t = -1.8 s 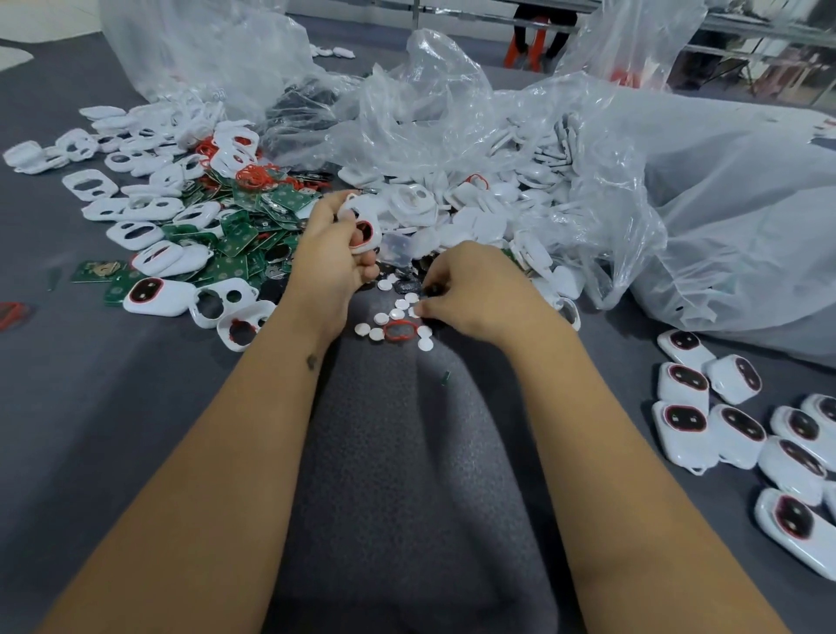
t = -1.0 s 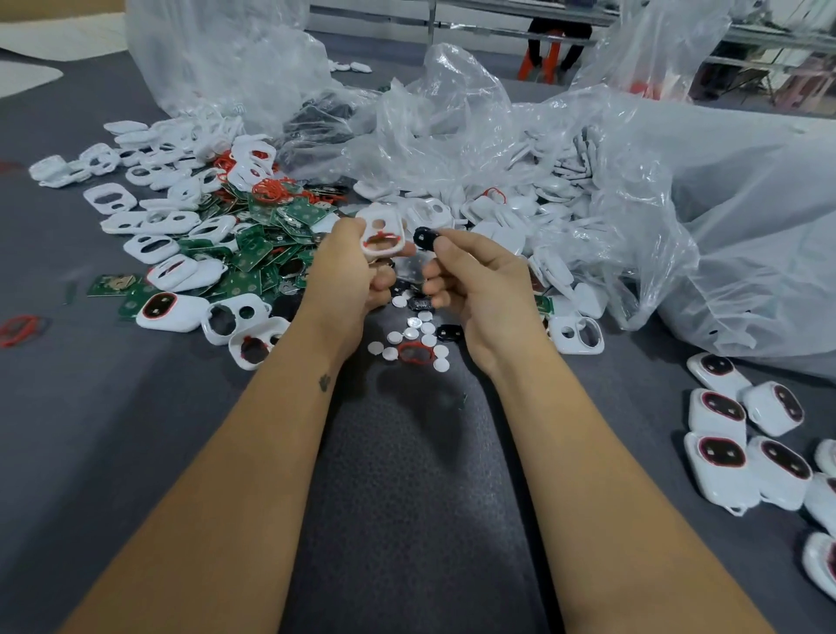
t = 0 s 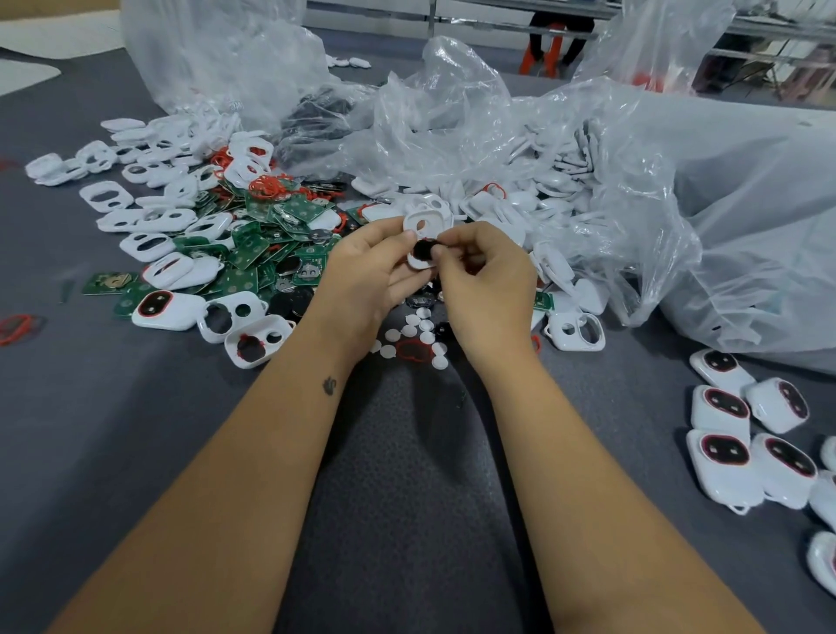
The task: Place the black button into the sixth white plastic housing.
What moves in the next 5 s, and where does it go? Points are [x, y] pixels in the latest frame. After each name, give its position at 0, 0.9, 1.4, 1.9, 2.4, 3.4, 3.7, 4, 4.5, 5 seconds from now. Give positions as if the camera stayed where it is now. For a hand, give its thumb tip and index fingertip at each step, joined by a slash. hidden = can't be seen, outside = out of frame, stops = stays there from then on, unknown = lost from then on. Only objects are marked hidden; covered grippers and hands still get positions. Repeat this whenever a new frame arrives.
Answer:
white plastic housing with red-rimmed window: [422, 241] [396, 233] [304, 201] [337, 207] [402, 243] [424, 255] [425, 256] [432, 255] [427, 263] [376, 235]
black oval button: [425, 250] [403, 242] [313, 211] [346, 217] [407, 253] [432, 266] [433, 267] [434, 268] [434, 277] [379, 247]
small white round button: hidden hidden hidden hidden [439, 234] [429, 245] [428, 246] [431, 244] [425, 251] [380, 230]
left hand: [412, 237]/[422, 227] [397, 242]/[409, 223] [307, 214]/[313, 195] [338, 219]/[346, 197] [401, 253]/[416, 236] [424, 264]/[448, 246] [425, 261]/[448, 244] [423, 265]/[451, 240] [431, 273]/[458, 251] [371, 224]/[385, 226]
right hand: [438, 248]/[434, 239] [436, 242]/[429, 226] [439, 282]/[410, 280] [401, 276]/[402, 283] [438, 242]/[431, 225] [434, 240]/[435, 233] [432, 237]/[435, 233] [436, 242]/[454, 219] [431, 252]/[434, 235] [520, 221]/[502, 217]

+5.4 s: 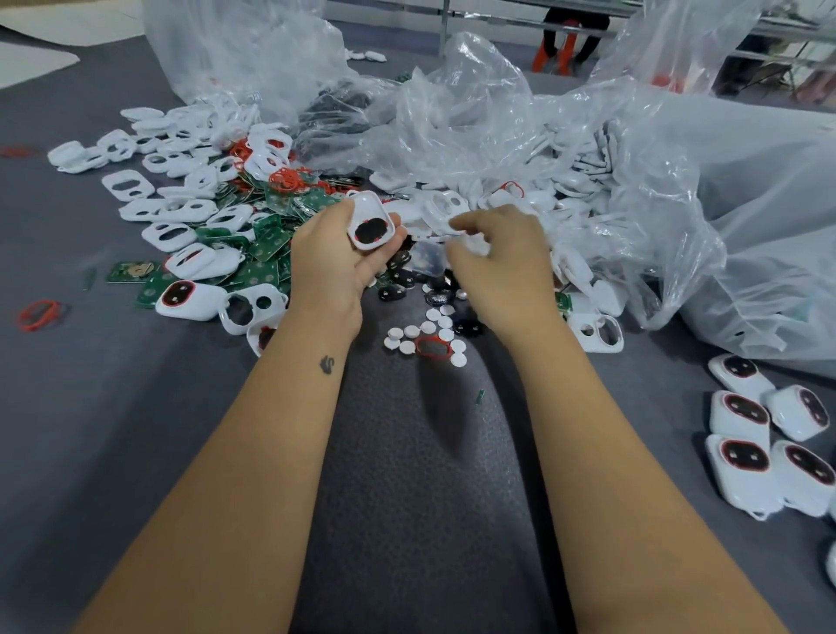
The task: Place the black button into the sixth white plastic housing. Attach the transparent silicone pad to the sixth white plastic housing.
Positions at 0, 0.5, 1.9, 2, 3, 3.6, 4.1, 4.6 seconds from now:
white plastic housing with red-rimmed window: [370, 221] [383, 225] [427, 250] [420, 247] [334, 201] [289, 198] [359, 214] [365, 223]
black oval button: [372, 230] [385, 236] [431, 259] [424, 255] hidden hidden hidden hidden
transparent silicone pad: [427, 258] [456, 236] [430, 256] [423, 254] [342, 208] [297, 204] [366, 222] [371, 230]
green circuit board with shiny battery clip: hidden hidden hidden hidden hidden hidden [413, 275] [428, 267]
left hand: [352, 207]/[371, 210] [369, 222]/[384, 219] [420, 243]/[439, 238] [414, 240]/[431, 237] [335, 206]/[341, 189] [295, 211]/[298, 189] [360, 224]/[373, 209] [367, 233]/[378, 216]
right hand: [451, 236]/[448, 219] [477, 225]/[472, 226] [499, 210]/[484, 217] [522, 208]/[505, 214] [449, 258]/[436, 236] [373, 289]/[369, 264] [464, 246]/[454, 234] [418, 279]/[415, 243]

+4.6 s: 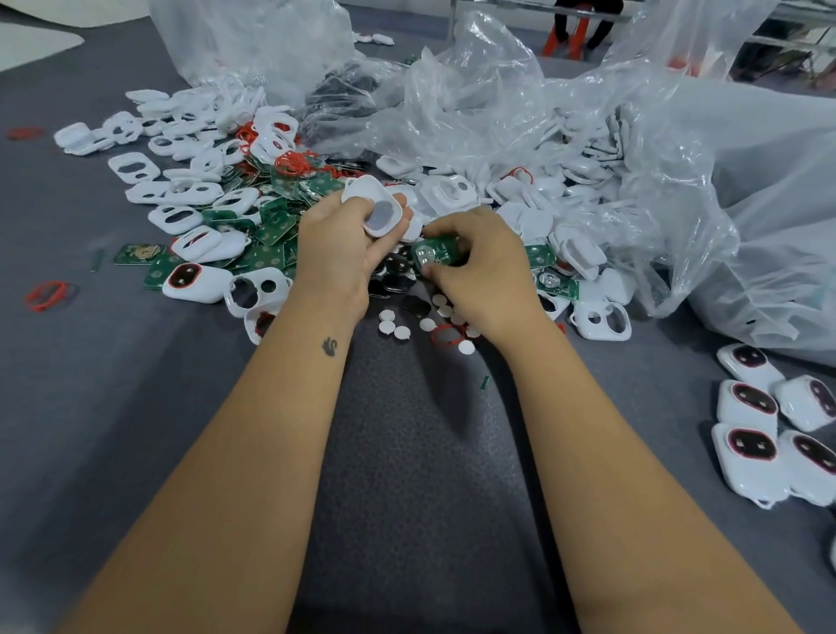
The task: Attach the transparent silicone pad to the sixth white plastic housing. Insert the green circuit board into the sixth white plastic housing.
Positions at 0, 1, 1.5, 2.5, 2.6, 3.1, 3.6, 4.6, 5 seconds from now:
white plastic housing with red-rimmed window: [372, 207] [294, 188] [289, 188] [398, 219] [397, 218] [385, 225] [406, 212] [432, 219] [434, 221]
transparent silicone pad: [379, 213] [304, 193] [298, 195] [404, 227] [402, 226] hidden hidden hidden hidden
green circuit board: hidden hidden [351, 249] [415, 252] [415, 252] [395, 260] [422, 227] [434, 220] [435, 221]
green circuit board with shiny battery clip: [435, 252] [485, 220] stops
left hand: [374, 217]/[385, 200] [302, 199]/[301, 181] [298, 198]/[298, 177] [398, 224]/[410, 211] [398, 225]/[408, 212] [389, 234]/[395, 229] [389, 202]/[417, 202] [412, 205]/[438, 200] [423, 211]/[434, 216]
right hand: [425, 264]/[422, 227] [375, 245]/[377, 226] [359, 248]/[353, 257] [425, 247]/[420, 215] [423, 247]/[415, 214] [418, 270]/[385, 223] [415, 240]/[431, 211] [421, 237]/[449, 213] [419, 239]/[448, 217]

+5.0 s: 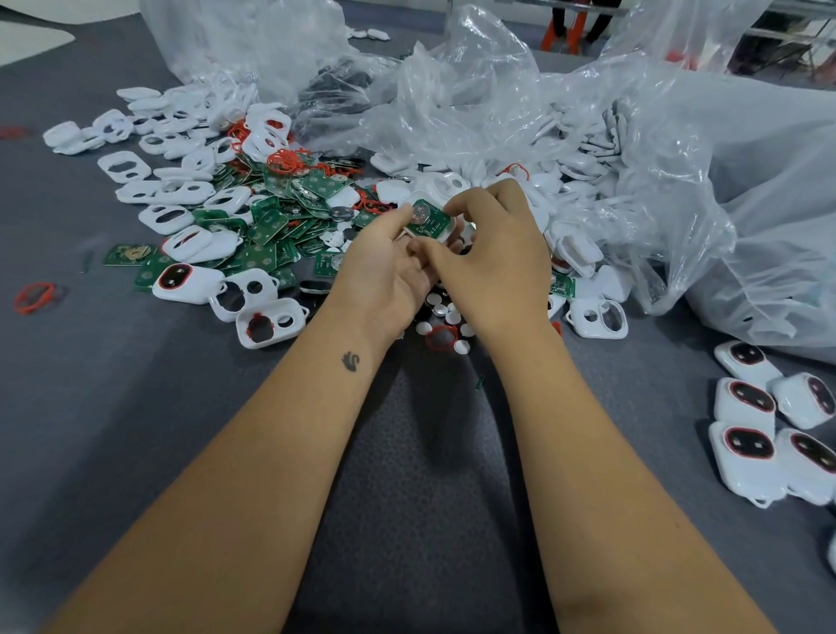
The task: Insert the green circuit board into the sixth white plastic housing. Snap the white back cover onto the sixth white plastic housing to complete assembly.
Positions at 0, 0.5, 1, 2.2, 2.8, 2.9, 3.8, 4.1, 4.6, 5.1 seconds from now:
white plastic housing with red-rimmed window: [427, 220] [422, 217] [427, 217] [398, 197] [401, 206] [401, 203] [391, 204] [414, 213] [429, 228] [425, 228]
green circuit board: [428, 220] [427, 219] [432, 217] [403, 197] [405, 206] [405, 203] [394, 204] [419, 213] [430, 227] [424, 219]
white back cover: hidden hidden hidden hidden hidden hidden [491, 230] [469, 222] [461, 208] [454, 206]
left hand: [415, 209]/[427, 214] [393, 206]/[434, 198] [431, 217]/[438, 214] [398, 202]/[402, 192] [401, 211]/[400, 202] [399, 205]/[398, 199] [392, 208]/[390, 204] [412, 212]/[418, 205] [432, 224]/[435, 220] [432, 224]/[437, 220]
right hand: [412, 238]/[442, 215] [410, 236]/[442, 214] [415, 236]/[450, 211] [479, 207]/[465, 195] [499, 213]/[478, 199] [505, 211]/[485, 196] [488, 223]/[481, 235] [478, 226]/[466, 211] [479, 211]/[478, 173] [437, 220]/[460, 177]

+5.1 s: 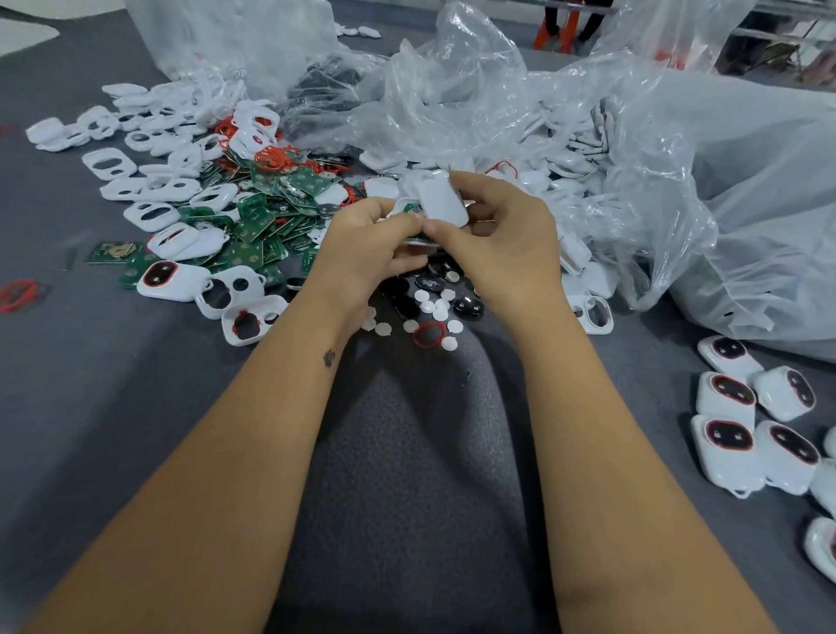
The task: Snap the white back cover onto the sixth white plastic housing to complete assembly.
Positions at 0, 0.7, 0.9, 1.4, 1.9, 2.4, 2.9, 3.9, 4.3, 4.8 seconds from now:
white plastic housing with red-rimmed window: [413, 225] [407, 226] [407, 231] [415, 236] [416, 237] [415, 226] [431, 224] [415, 200] [436, 225] [570, 311]
black oval button: hidden hidden hidden hidden hidden hidden hidden [423, 196] [432, 213] [573, 298]
white back cover: [441, 203] [440, 201] [438, 207] [419, 234] [419, 235] [417, 223] [432, 222] hidden hidden hidden
left hand: [420, 221]/[424, 217] [408, 224]/[419, 214] [389, 199]/[411, 212] [381, 192]/[421, 218] [414, 226]/[432, 229] [407, 218]/[431, 205] [426, 216]/[448, 196] [412, 218]/[400, 180] [447, 231]/[445, 209] [581, 311]/[606, 328]
right hand: [424, 217]/[447, 174] [439, 226]/[449, 197] [439, 232]/[441, 195] [432, 254]/[422, 213] [430, 254]/[420, 209] [440, 218]/[435, 191] [452, 203]/[435, 205] [444, 222]/[444, 198] [472, 218]/[454, 198] [624, 264]/[597, 236]

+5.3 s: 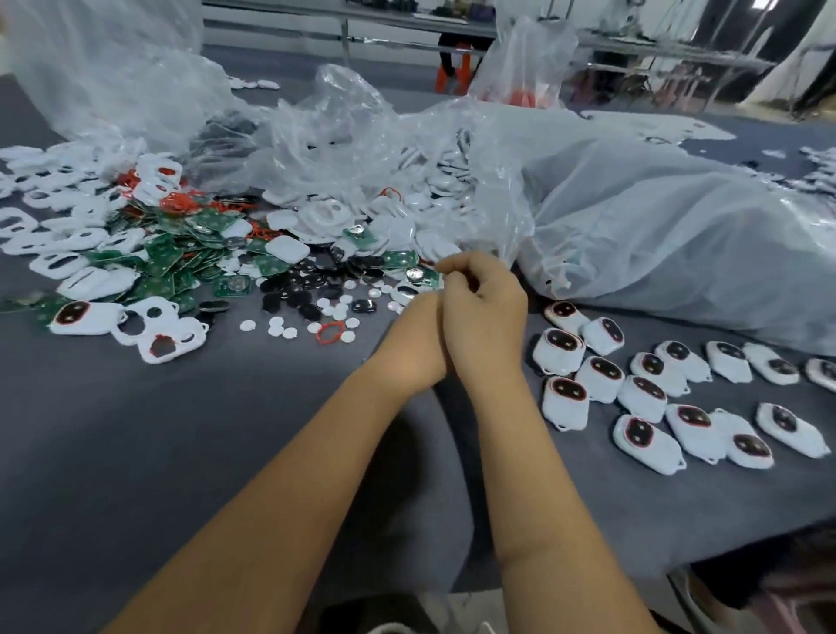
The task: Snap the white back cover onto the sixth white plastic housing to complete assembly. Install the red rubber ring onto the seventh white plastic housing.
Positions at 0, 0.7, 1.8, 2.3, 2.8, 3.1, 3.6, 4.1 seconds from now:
empty white plastic housing: hidden hidden [191, 212] [271, 233] [277, 242] [286, 249] [284, 255] [277, 262]
red rubber ring: hidden hidden hidden [316, 225] [339, 224] [329, 235] [317, 234] [291, 247]
left hand: [447, 332]/[466, 326] [106, 255]/[83, 230] [193, 215]/[196, 210] [253, 216]/[293, 214] [306, 229]/[305, 223] [315, 237]/[321, 232] [317, 238]/[316, 239] [281, 258]/[287, 257]
right hand: [456, 281]/[431, 266] [261, 269]/[245, 266] [261, 230]/[254, 231] [327, 225]/[314, 219] [328, 225]/[323, 218] [333, 241]/[330, 227] [332, 248]/[313, 216] [299, 268]/[288, 230]

